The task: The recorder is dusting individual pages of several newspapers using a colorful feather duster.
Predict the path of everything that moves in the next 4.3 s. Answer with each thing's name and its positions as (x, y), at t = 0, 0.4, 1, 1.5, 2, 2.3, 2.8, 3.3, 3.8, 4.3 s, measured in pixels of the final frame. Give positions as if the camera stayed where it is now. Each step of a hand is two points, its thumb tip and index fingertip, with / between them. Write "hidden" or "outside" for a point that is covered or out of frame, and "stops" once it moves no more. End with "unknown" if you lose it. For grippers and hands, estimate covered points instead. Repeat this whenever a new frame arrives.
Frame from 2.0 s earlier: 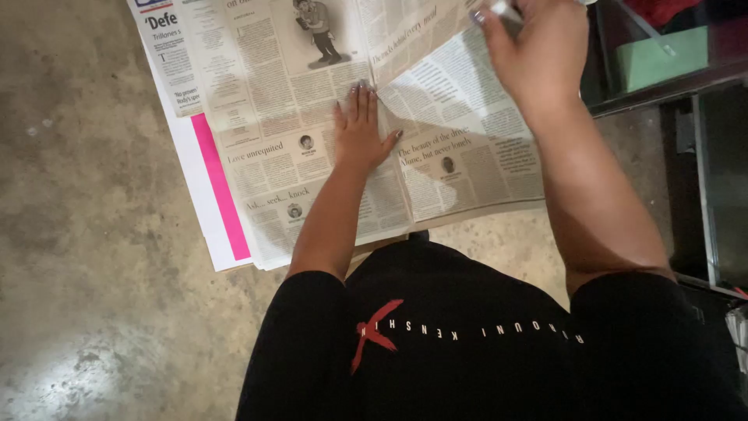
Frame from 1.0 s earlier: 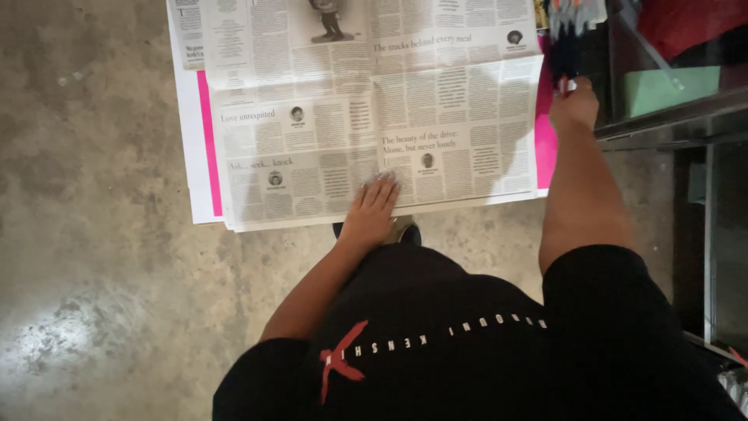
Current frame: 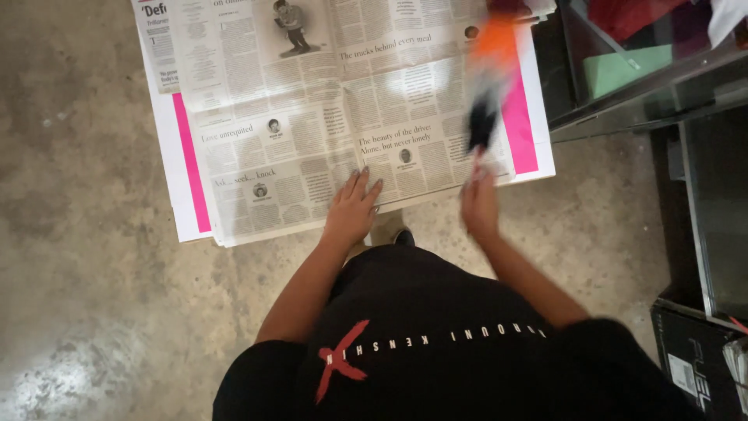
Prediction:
colorful feather duster: (490, 88) (465, 143) (483, 135) (370, 42) (478, 6) (377, 29) (280, 115) (205, 195) (166, 189) (183, 72)
left hand: (374, 209)/(380, 182) (372, 208)/(377, 181) (368, 208)/(373, 180) (373, 214)/(378, 185) (371, 210)/(378, 184) (376, 163)/(373, 147) (284, 207)/(280, 198) (238, 269)/(234, 268) (189, 268)/(185, 266) (187, 156)/(184, 143)
right hand: (469, 182)/(476, 169) (482, 232)/(482, 215) (490, 218)/(491, 204) (411, 115)/(405, 90) (486, 91)/(485, 68) (408, 128)/(405, 105) (347, 190)/(330, 164) (342, 196)/(325, 171) (344, 196)/(328, 173) (345, 204)/(329, 179)

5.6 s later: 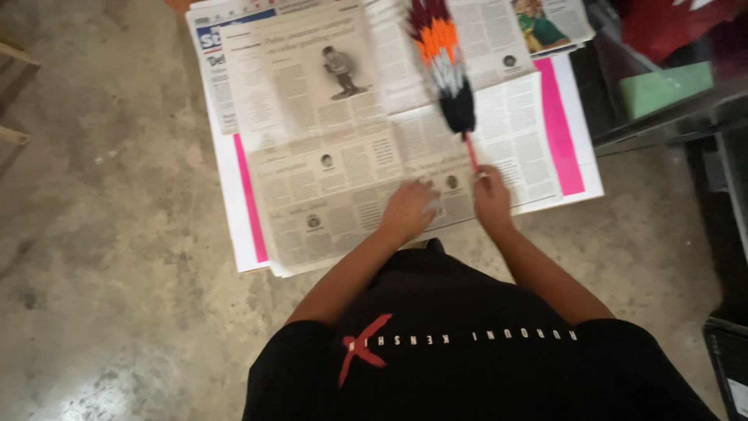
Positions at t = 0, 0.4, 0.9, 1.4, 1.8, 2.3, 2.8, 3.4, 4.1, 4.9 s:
colorful feather duster: (446, 70) (563, 30) (589, 48) (589, 48) (589, 48) (589, 48) (589, 48) (589, 48) (563, 51) (488, 173)
open broadsheet newspaper: (389, 119) (389, 119) (389, 119) (389, 123) (394, 122) (404, 130) (409, 135) (409, 136) (395, 125) (395, 125)
left hand: (434, 208)/(435, 186) (442, 234)/(442, 199) (430, 225)/(430, 220) (434, 226)/(429, 222) (437, 222)/(431, 206) (426, 113)/(407, 106) (297, 164)/(295, 167) (284, 182)/(279, 189) (423, 224)/(431, 196) (427, 229)/(436, 205)
right hand: (479, 181)/(479, 169) (554, 138)/(557, 117) (530, 155)/(535, 140) (526, 170)/(537, 174) (534, 151)/(532, 148) (436, 179)/(418, 166) (428, 197)/(425, 168) (424, 198)/(422, 167) (571, 121)/(606, 96) (531, 270)/(519, 239)

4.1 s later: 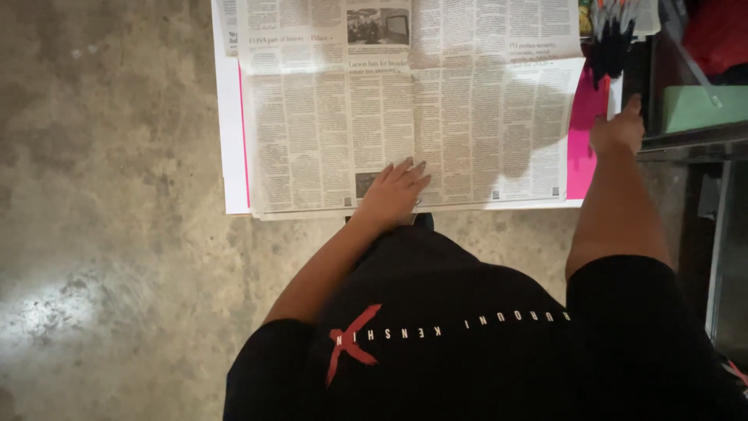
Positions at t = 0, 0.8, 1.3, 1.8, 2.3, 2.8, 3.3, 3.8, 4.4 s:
colorful feather duster: (611, 37) (490, 167) (488, 168) (453, 80) (547, 28) (408, 57) (354, 187) (231, 179) (310, 110)
left hand: (412, 204)/(426, 176) (415, 210)/(429, 187) (413, 212)/(430, 188) (414, 207)/(429, 182) (414, 201)/(427, 180) (426, 153)/(426, 143) (324, 253)/(324, 249) (260, 259)/(253, 251) (267, 178)/(269, 166)
right hand: (595, 120)/(642, 98) (512, 269)/(508, 236) (507, 265)/(501, 238) (479, 171)/(478, 141) (539, 131)/(545, 91) (436, 159)/(439, 123) (392, 184)/(379, 159) (384, 187)/(369, 160) (385, 196)/(371, 168)

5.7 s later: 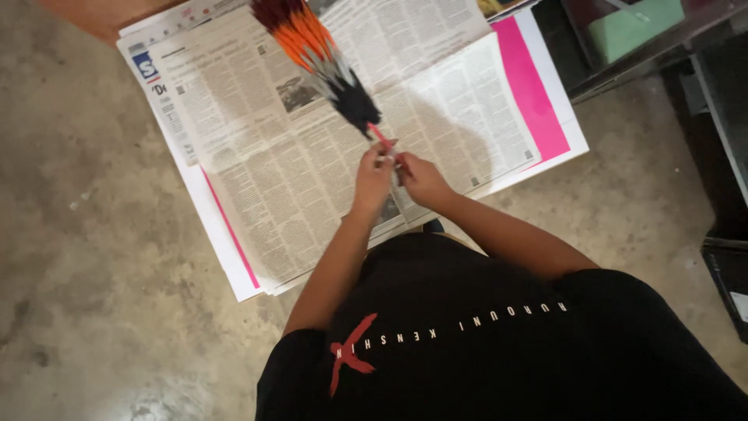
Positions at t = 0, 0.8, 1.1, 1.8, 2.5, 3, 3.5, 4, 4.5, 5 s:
colorful feather duster: (325, 68) outside stops
open broadsheet newspaper: (345, 117) (345, 117) (344, 115) (349, 126) (369, 132) (353, 130) (354, 122) (370, 103) stops
left hand: (392, 157)/(393, 143) (422, 209)/(426, 199) (425, 203)/(420, 199) (405, 200)/(403, 179) (387, 184)/(365, 160) (257, 257)/(250, 255) (257, 266)/(244, 271) (393, 103)/(374, 74) (385, 105)/(353, 64) (416, 188)/(401, 157)
right hand: (397, 173)/(392, 167) (534, 74)/(546, 37) (512, 120)/(516, 116) (487, 82)/(476, 96) (372, 118)/(349, 105) (390, 183)/(375, 154) (379, 189)/(370, 155) (391, 192)/(384, 158) (402, 212)/(392, 177) (488, 105)/(510, 67)

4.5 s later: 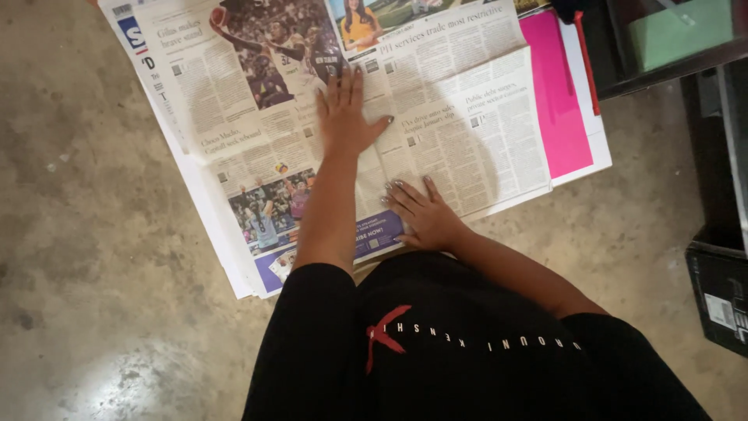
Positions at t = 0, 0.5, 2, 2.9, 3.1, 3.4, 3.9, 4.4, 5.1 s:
colorful feather duster: (576, 18) (576, 18) (450, 204) (451, 36) (488, 26) (499, 9) (324, 149) (317, 231) (250, 193)
left hand: (388, 119)/(356, 69) (412, 211)/(400, 178) (421, 241)/(413, 207) (422, 237)/(416, 200) (422, 234)/(417, 197) (431, 211)/(417, 183) (368, 229)/(362, 216) (330, 305)/(335, 308) (255, 281)/(255, 264)
right hand: (396, 237)/(388, 198) (497, 129)/(527, 91) (522, 272)/(513, 252) (485, 125)/(479, 102) (521, 119)/(518, 95) (517, 107)/(516, 88) (422, 213)/(401, 191) (402, 217)/(385, 197) (394, 234)/(375, 214)

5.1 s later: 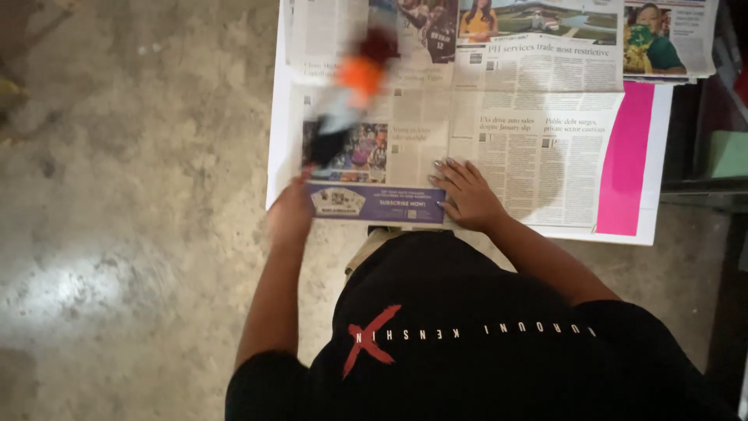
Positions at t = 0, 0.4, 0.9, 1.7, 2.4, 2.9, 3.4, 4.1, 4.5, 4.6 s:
colorful feather duster: (348, 96) (319, 24) (302, 18) (642, 39) outside stops
open broadsheet newspaper: (452, 96) (452, 96) (452, 96) (452, 96) (444, 94) (438, 100) (440, 101) (440, 115) stops
left hand: (302, 188)/(306, 175) (291, 109)/(289, 107) (280, 102)/(276, 102) (500, 221)/(515, 198) (503, 213)/(502, 210) (486, 199)/(478, 196) (487, 197)/(484, 194) (405, 198)/(395, 188) (377, 217)/(358, 201) (365, 213)/(347, 197)
right hand: (443, 205)/(434, 179) (439, 214)/(431, 187) (438, 214)/(430, 188) (573, 175)/(585, 157) (660, 161)/(677, 141) (614, 169)/(615, 163) (596, 162)/(601, 148) (595, 110)/(593, 104) (588, 58)/(600, 46) (577, 58)/(591, 45)

